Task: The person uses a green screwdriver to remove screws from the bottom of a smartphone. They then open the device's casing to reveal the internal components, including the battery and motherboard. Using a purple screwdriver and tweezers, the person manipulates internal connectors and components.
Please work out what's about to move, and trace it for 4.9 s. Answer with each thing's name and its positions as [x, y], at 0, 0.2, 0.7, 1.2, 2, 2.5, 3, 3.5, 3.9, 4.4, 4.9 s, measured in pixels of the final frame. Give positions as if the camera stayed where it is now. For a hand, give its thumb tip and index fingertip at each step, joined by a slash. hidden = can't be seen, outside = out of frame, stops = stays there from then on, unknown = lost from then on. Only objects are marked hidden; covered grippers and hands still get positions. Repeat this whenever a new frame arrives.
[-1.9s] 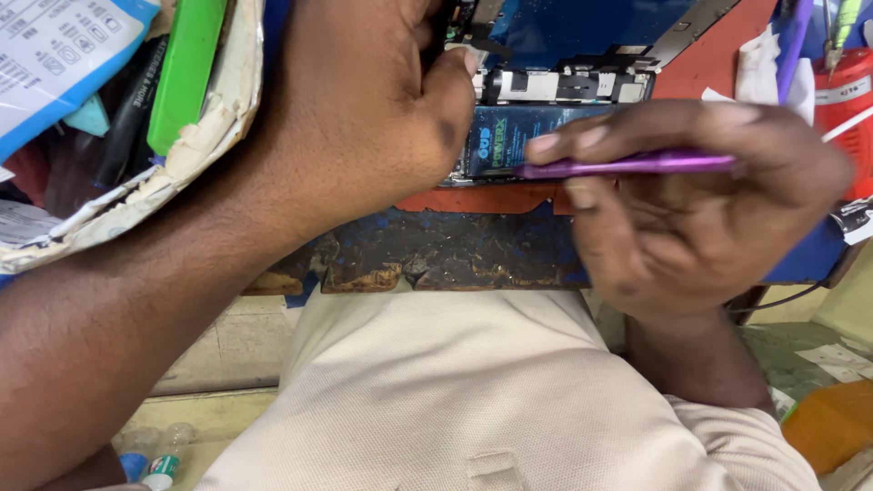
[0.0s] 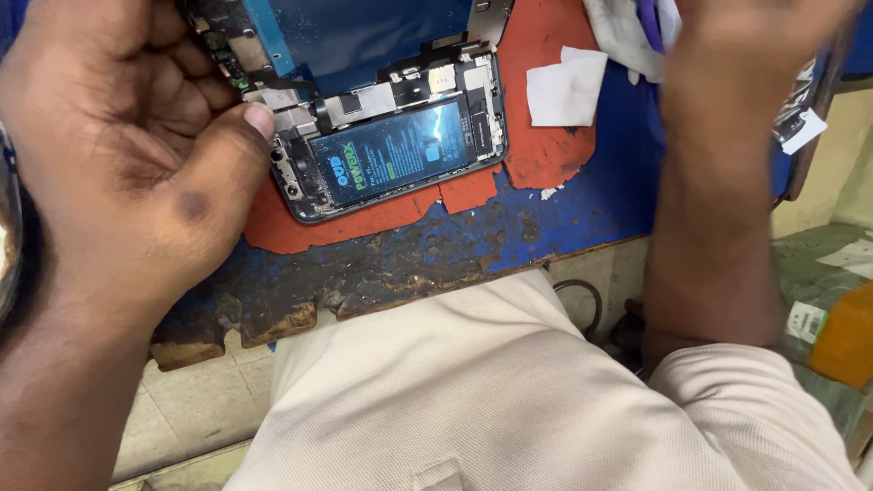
purple screwdriver: hidden hidden [568, 79] [522, 70] [402, 119] [415, 111] [454, 75] [453, 96] [707, 12] outside outside
opened smartphone: [379, 98] [381, 98] [390, 93] [380, 91] [379, 92] [375, 94] [369, 93] [371, 97] [382, 95] [389, 94] [395, 91]
left hand: [254, 111]/outside [268, 106]/[253, 25] [273, 88]/[272, 70] [256, 94]/[271, 54] [256, 82]/[276, 53] [250, 83]/[280, 57] [244, 89]/[274, 40] [246, 82]/[263, 40] [256, 89]/[271, 25] [255, 78]/outside [261, 78]/outside
right hand: outside [748, 24]/[758, 16] [518, 66]/[551, 34] [485, 77]/[505, 36] [429, 119]/[432, 106] [422, 113]/[437, 38] [407, 82]/outside [442, 101]/[476, 21] [676, 25]/outside outside outside

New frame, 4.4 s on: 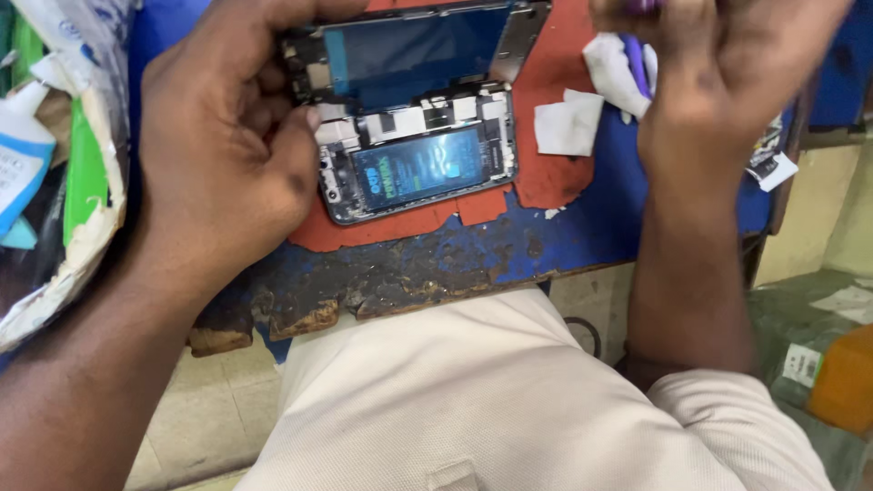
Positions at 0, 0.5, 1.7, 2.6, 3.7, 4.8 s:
purple screwdriver: [641, 5] outside [393, 137] [388, 141] [376, 139] [553, 70]
opened smartphone: [412, 120] [418, 117] [378, 125] [376, 124] [381, 124] [385, 122]
left hand: [306, 107]/[339, 20] [312, 107]/outside [291, 102]/[309, 16] [293, 101]/[313, 18] [294, 106]/[324, 20] [298, 102]/[313, 20]
right hand: outside outside [384, 154]/[396, 108] [383, 167]/[366, 107] [367, 162]/[358, 85] [497, 98]/[603, 4]

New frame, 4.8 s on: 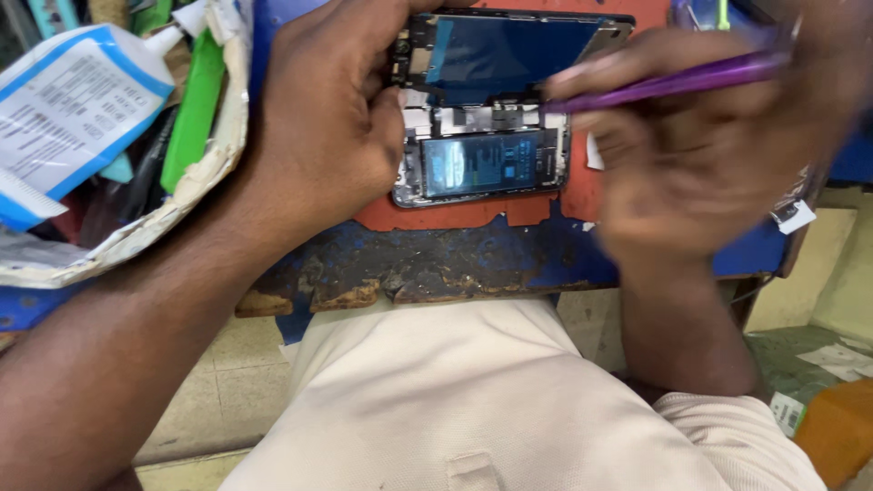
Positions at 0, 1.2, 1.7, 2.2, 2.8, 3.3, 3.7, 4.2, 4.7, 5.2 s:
purple screwdriver: [662, 87] hidden [583, 91] [535, 91] [482, 47] [485, 75] [481, 87] [481, 92] [490, 88] [544, 84]
opened smartphone: [484, 115] [502, 108] [483, 113] [478, 113] [485, 72] [489, 110] stops
left hand: [401, 86]/[450, 12] [398, 84]/[465, 1] [389, 80]/[436, 50] [388, 79]/[431, 50] [386, 69]/[415, 46] [394, 79]/[426, 39] [399, 75]/[429, 31] [388, 80]/outside [399, 76]/outside [398, 74]/outside
right hand: [595, 107]/[730, 34] [765, 44]/[859, 5] [541, 87]/[629, 53] [501, 105]/[571, 64] [522, 69]/[572, 60] [494, 63]/[487, 43] [484, 69]/[479, 39] [460, 89]/[477, 15] [465, 90]/[488, 32] [511, 80]/[564, 16]

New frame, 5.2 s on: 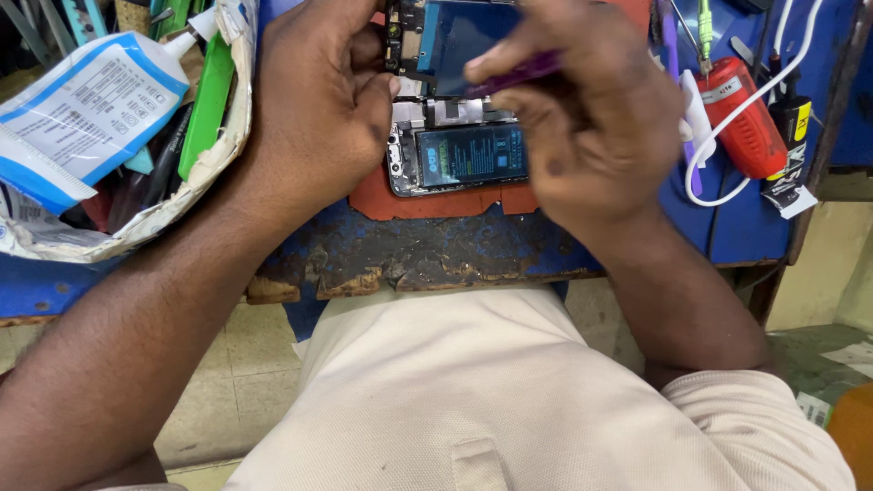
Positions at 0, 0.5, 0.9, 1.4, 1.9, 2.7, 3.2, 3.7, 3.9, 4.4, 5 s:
purple screwdriver: [518, 75] outside outside outside [564, 75] [513, 82] [541, 68] [535, 74] [508, 83] [526, 64] [526, 67]
left hand: [391, 76]/outside [383, 86]/outside [403, 76]/outside [393, 74]/outside [385, 65]/outside [383, 60]/outside [379, 55]/outside [385, 61]/outside [384, 67]/outside [392, 56]/outside [390, 54]/outside
right hand: [490, 75]/[528, 10] outside outside outside [523, 89]/[586, 29] [505, 92]/[527, 45] [538, 77]/[571, 3] [522, 91]/[546, 17] [505, 101]/[521, 45] [531, 66]/[527, 21] [530, 57]/[529, 13]

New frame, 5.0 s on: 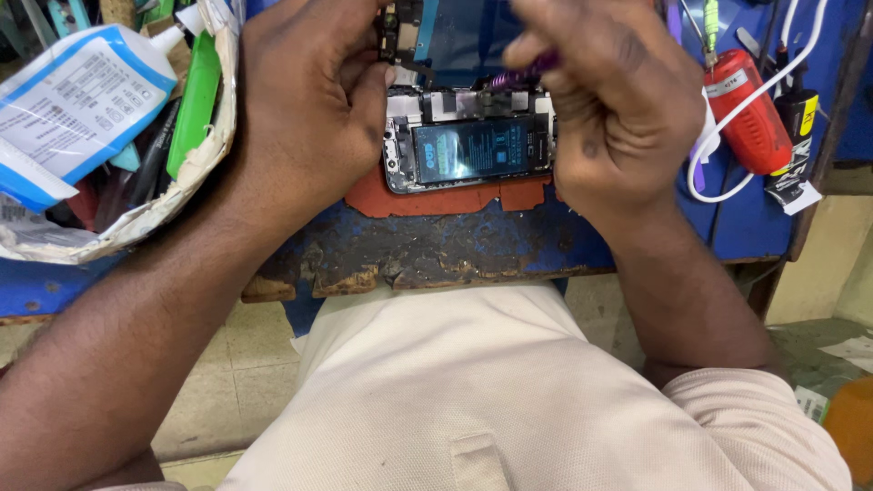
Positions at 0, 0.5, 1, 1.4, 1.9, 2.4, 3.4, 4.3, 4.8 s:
purple screwdriver: [525, 72] [520, 69] [539, 75] [611, 38] [679, 3] [640, 28] [547, 86] hidden hidden
opened smartphone: [471, 102] [465, 103] [467, 103] [479, 93] [490, 101] [490, 98] [478, 99] [490, 104] [485, 110]
left hand: [383, 59]/[417, 1] [384, 61]/[406, 11] [384, 59]/outside [377, 59]/[410, 5] [396, 63]/outside [392, 55]/outside [384, 59]/outside [397, 71]/outside [377, 72]/outside
right hand: [530, 60]/[529, 18] [507, 73]/[534, 13] [508, 77]/[560, 2] [751, 6]/outside outside outside [501, 102]/[563, 27] [508, 104]/[507, 75] [527, 110]/[513, 63]

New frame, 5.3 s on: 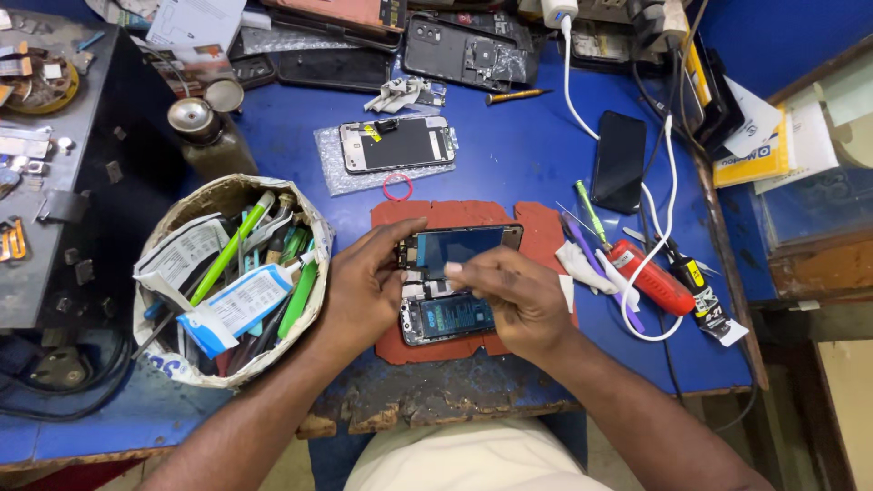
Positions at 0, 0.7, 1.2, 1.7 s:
purple screwdriver: hidden [466, 281] [470, 277] [584, 212]
right hand: [477, 283]/[455, 263] [461, 289]/[459, 253] [462, 286]/[466, 249] [595, 202]/[599, 197]

